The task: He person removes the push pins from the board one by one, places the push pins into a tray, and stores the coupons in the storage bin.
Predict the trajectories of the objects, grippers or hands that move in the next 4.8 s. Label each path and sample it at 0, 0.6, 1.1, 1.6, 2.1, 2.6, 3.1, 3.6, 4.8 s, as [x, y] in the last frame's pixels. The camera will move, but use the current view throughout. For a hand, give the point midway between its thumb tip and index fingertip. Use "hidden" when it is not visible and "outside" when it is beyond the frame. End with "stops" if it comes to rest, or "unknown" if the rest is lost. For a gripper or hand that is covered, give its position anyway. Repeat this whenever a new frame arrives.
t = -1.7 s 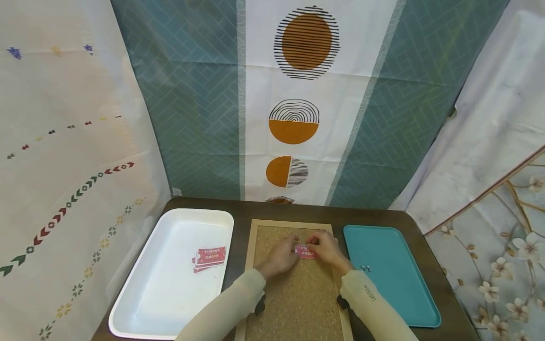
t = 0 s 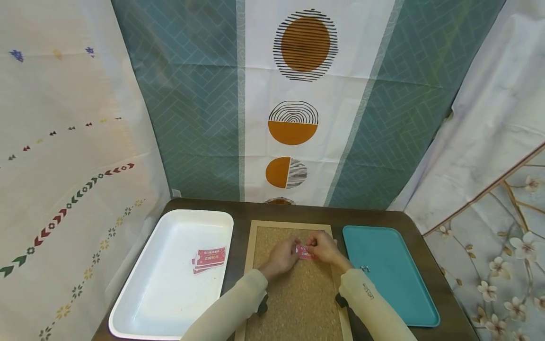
pink coupon: [305, 252] [305, 252] [304, 253] [305, 253] [305, 253] [305, 253] [301, 252] [294, 247] [284, 242]
small metal push pin: [307, 247] [307, 247] [307, 247] [307, 247] [310, 247] [309, 247] [314, 248] [320, 247] [330, 252]
left hand: [297, 250] [297, 249] [297, 249] [297, 249] [297, 250] [297, 250] [291, 246] [284, 242] [273, 238]
right hand: [305, 248] [305, 248] [305, 248] [305, 248] [306, 247] [307, 247] [314, 249] [319, 246] [330, 254]

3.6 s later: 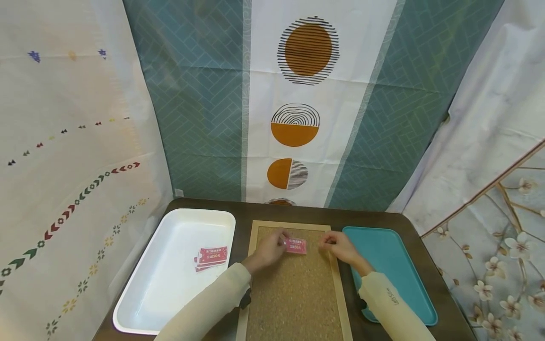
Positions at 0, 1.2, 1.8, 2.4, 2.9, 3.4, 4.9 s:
pink coupon: [295, 246] [286, 241] [280, 239] [266, 235] [254, 232] [248, 231] [219, 241]
small metal push pin: [320, 246] [331, 252] [339, 255] [347, 257] [351, 261] [356, 262] [363, 269]
left hand: [285, 242] [275, 237] [269, 235] [256, 233] [243, 231] [236, 229] [207, 242]
right hand: [320, 246] [330, 253] [337, 255] [345, 259] [349, 261] [354, 262] [361, 267]

